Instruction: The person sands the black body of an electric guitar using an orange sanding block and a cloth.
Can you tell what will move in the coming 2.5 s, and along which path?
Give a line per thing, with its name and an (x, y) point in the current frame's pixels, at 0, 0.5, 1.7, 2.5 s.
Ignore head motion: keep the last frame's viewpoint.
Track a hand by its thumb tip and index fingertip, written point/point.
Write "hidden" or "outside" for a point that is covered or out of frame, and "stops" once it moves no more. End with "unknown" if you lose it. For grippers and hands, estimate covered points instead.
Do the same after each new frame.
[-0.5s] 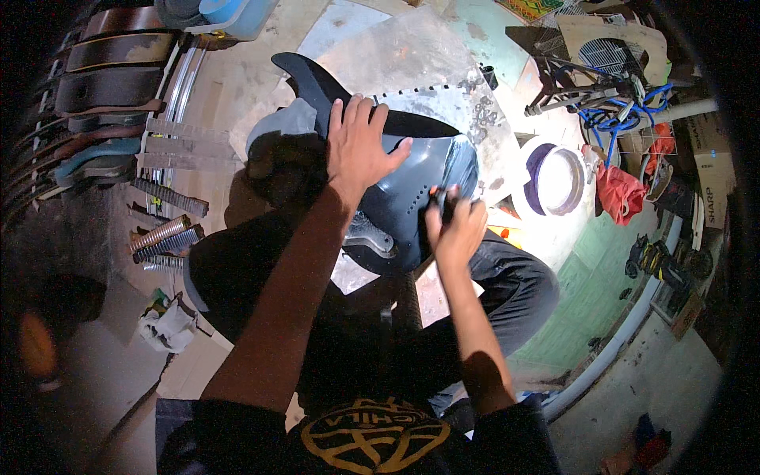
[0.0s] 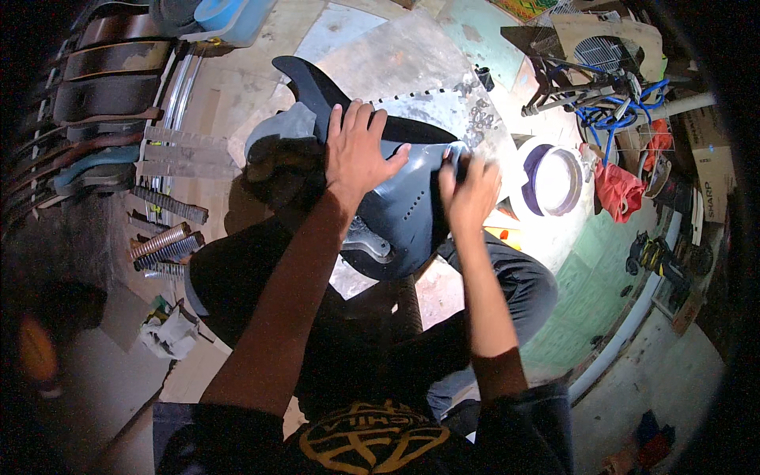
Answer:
orange sanding block with dark sandpaper: (458, 165) (462, 153) (353, 277) hidden
grey cloth: (283, 133) (283, 133) (329, 117) (459, 189)
left hand: (406, 146)/(385, 112) (405, 148)/(383, 114) (326, 122)/(312, 96) (436, 227)/(461, 204)
right hand: (449, 169)/(468, 159) (450, 158)/(469, 152) (358, 297)/(366, 257) (340, 274)/(341, 258)

